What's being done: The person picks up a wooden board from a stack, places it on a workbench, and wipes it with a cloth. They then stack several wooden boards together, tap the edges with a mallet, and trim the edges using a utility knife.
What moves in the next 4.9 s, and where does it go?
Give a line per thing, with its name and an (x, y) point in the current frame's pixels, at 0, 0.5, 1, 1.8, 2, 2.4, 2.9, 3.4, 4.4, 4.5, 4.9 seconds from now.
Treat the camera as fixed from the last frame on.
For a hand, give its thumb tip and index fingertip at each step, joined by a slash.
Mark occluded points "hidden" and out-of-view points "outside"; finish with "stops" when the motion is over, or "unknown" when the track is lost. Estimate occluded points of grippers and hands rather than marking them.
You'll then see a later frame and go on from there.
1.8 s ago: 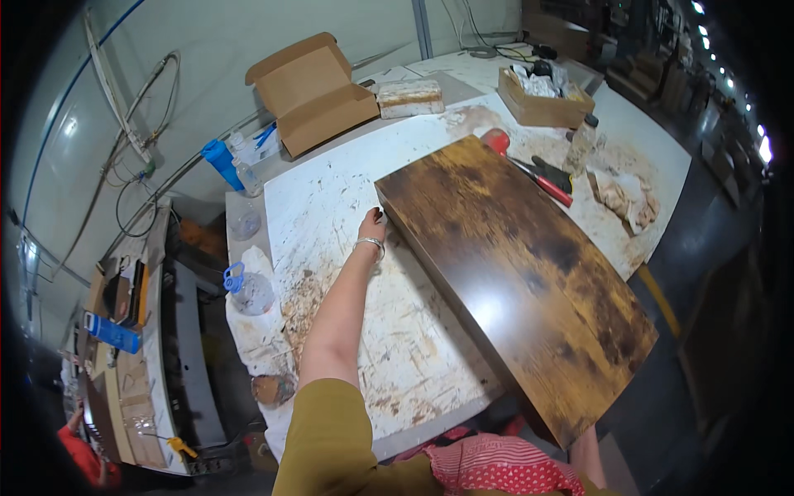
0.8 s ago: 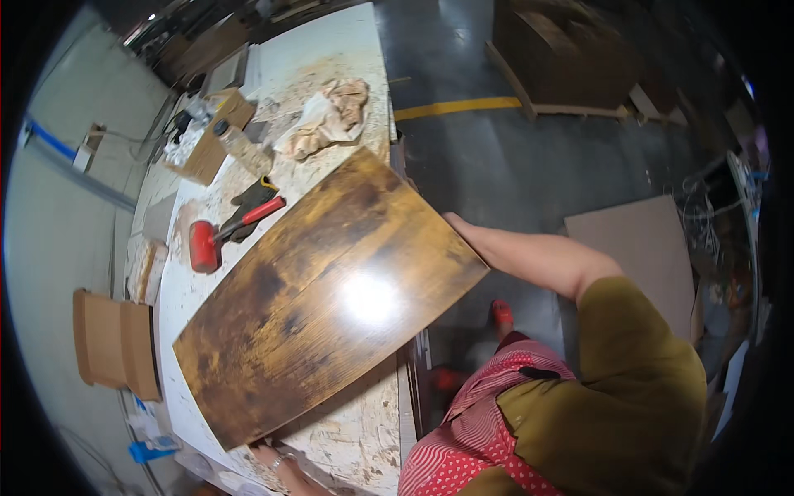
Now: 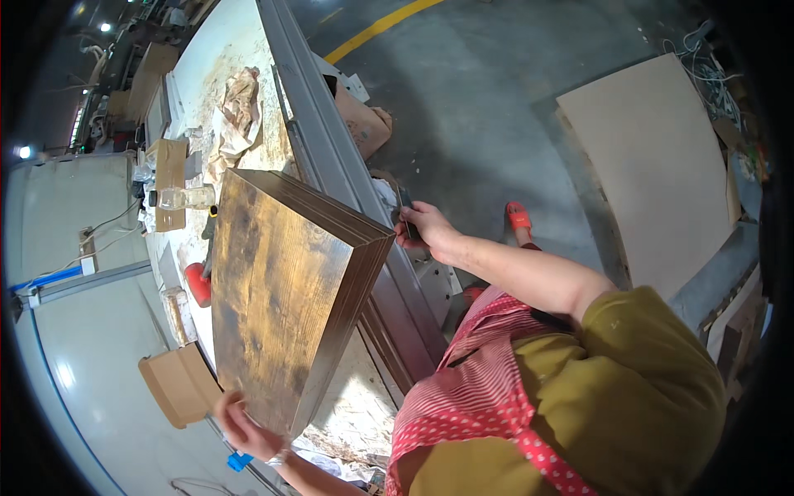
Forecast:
stack of brown wooden boards: (295, 291) (296, 293) (296, 291) (292, 293) (289, 296) (280, 306) (285, 297) (289, 285) (294, 276) (294, 277) (284, 288)
utility knife blade: (404, 211) (381, 197) (373, 189) (355, 178) (350, 180) (333, 189) (336, 183) hidden hidden hidden (435, 237)
left hand: (234, 412)/(234, 403) (287, 447)/(294, 427) (291, 438)/(300, 424) (301, 438)/(302, 430) (302, 441)/(303, 433) (306, 442)/(303, 436) (301, 434)/(299, 428) (172, 401)/(175, 388) (207, 187)/(232, 196) (208, 187)/(230, 194) (250, 226)/(258, 217)
right hand: (405, 207)/(401, 216) (378, 203)/(376, 212) (371, 195)/(369, 205) (356, 185)/(369, 191) (351, 193)/(365, 195) (344, 197)/(355, 197) (351, 192)/(362, 193) (420, 287)/(421, 281) (403, 279)/(397, 277) (404, 284)/(398, 280) (440, 248)/(442, 253)

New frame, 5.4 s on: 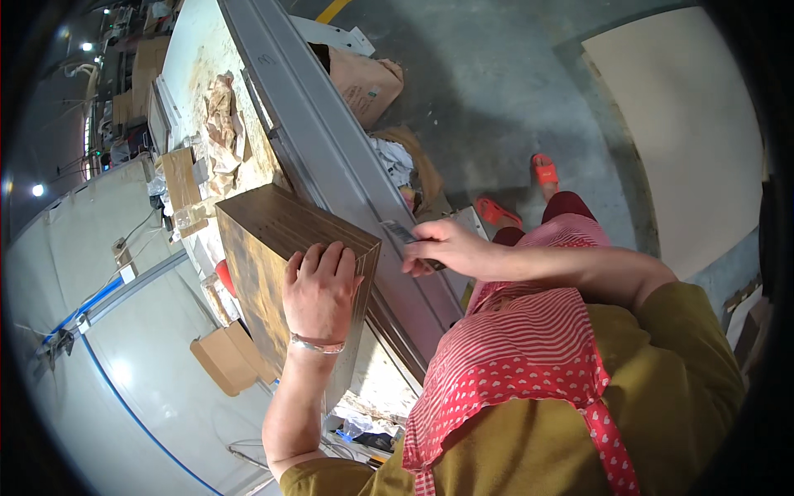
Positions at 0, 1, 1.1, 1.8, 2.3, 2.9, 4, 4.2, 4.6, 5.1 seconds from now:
utility knife blade: (404, 238) (390, 236) (390, 235) (366, 252) (374, 246) (340, 262) (367, 258) (361, 253) (349, 252) (396, 235)
left hand: (358, 280)/(348, 253) (295, 288)/(262, 255) (296, 287)/(263, 253) (299, 283)/(266, 251) stops
right hand: (409, 246)/(412, 257) (390, 244)/(389, 251) (391, 244)/(389, 251) (374, 263)/(384, 271) (372, 257)/(381, 268) (347, 279)/(357, 286) (364, 258)/(372, 274) (368, 256)/(374, 271) (363, 256)/(371, 274) (390, 240)/(397, 260)

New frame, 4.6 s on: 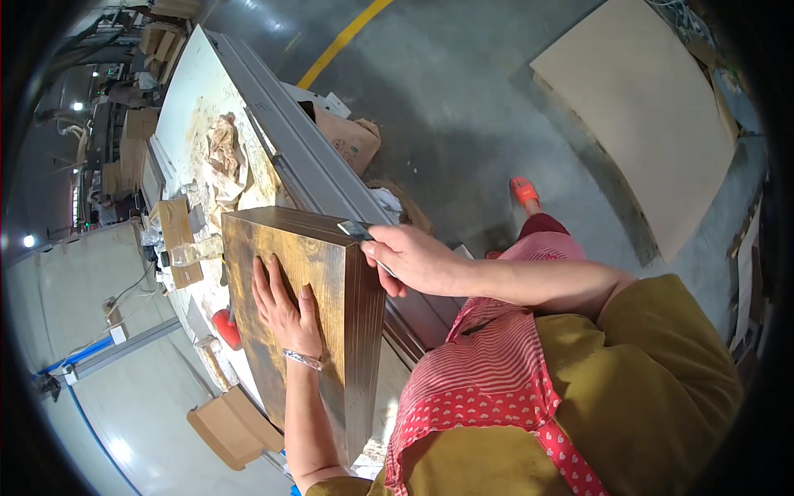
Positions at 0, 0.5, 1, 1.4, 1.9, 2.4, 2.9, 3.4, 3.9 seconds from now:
utility knife blade: (362, 237) (403, 224) (381, 229) (419, 223) (402, 221) (362, 243) (363, 236) (354, 239) (357, 237)
right hand: (377, 238)/(386, 258) (398, 229)/(407, 250) (390, 238)/(400, 257) (413, 230)/(419, 245) (407, 226)/(412, 241) (380, 245)/(388, 260) (373, 248)/(386, 265) (363, 249)/(372, 270) (365, 247)/(377, 267)

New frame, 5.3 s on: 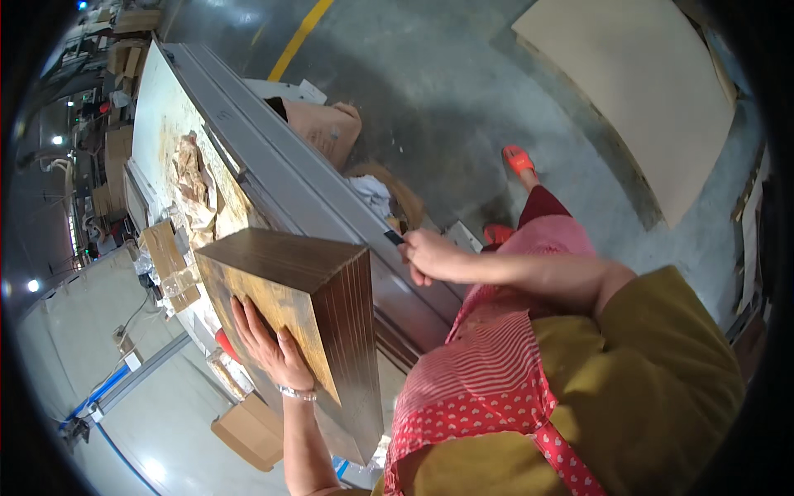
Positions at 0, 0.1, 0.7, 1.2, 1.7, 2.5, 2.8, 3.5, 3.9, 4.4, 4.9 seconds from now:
utility knife blade: (397, 241) (359, 237) (365, 239) (386, 236) (391, 237) (350, 250) (322, 287) (428, 215) (419, 239) (400, 239) (393, 242)
left hand: (277, 327)/(244, 298) (278, 330)/(244, 301) (276, 330)/(243, 299) (274, 328)/(242, 299) (277, 330)/(244, 300) (282, 323)/(245, 295) (284, 322)/(246, 295) (318, 298)/(293, 272) (333, 288)/(330, 274) (391, 333)/(393, 309) (358, 269)/(345, 260)
right hand: (396, 245)/(402, 260) (376, 248)/(385, 263) (379, 248)/(391, 264) (389, 254)/(391, 269) (395, 247)/(402, 263) (359, 268)/(370, 286) (344, 291)/(357, 305) (428, 220)/(430, 237) (420, 246)/(422, 260) (402, 247)/(406, 261) (395, 249)/(398, 263)

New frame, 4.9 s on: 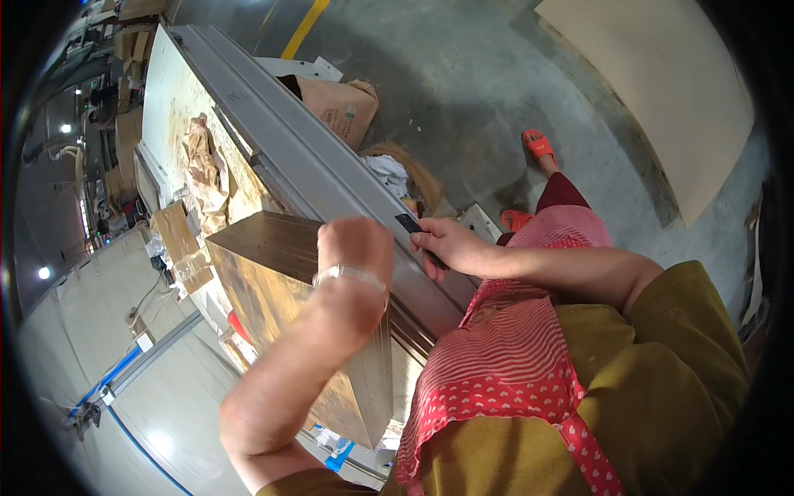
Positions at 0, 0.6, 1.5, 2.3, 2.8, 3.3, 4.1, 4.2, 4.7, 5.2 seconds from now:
utility knife blade: (413, 228) (388, 229) (409, 220) (358, 250) (386, 231) (343, 262) (339, 266) (380, 241) (414, 222) (403, 214)
left hand: (377, 257)/(363, 247) (314, 295)/(268, 253) (302, 286)/(260, 251) (303, 286)/(261, 253) (297, 287)/(257, 252) (293, 288)/(256, 254) unknown
right hand: (414, 235)/(417, 250) (392, 242)/(398, 256) (405, 234)/(412, 252) (378, 254)/(392, 273) (391, 244)/(404, 262) (362, 276)/(383, 291) (357, 278)/(380, 293) (380, 261)/(399, 278) (412, 234)/(421, 251) (408, 226)/(415, 242)

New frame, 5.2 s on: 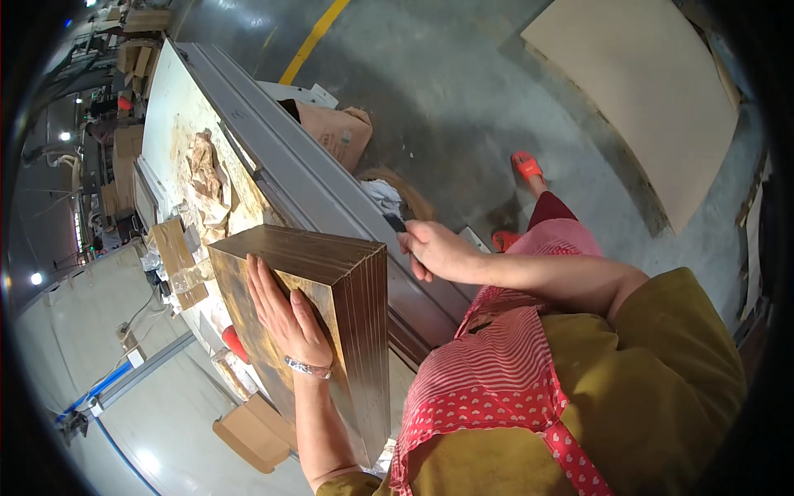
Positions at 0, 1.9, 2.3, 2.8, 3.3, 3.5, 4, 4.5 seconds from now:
utility knife blade: (398, 227) (427, 239) (453, 232) (439, 234) (371, 258) (417, 244) (383, 242) (385, 247)
right hand: (404, 238)/(410, 254) (421, 244)/(429, 260) (454, 236)/(459, 251) (442, 238)/(444, 253) (380, 267)/(387, 280) (407, 250)/(415, 262) (390, 253)/(397, 266) (396, 252)/(403, 269)

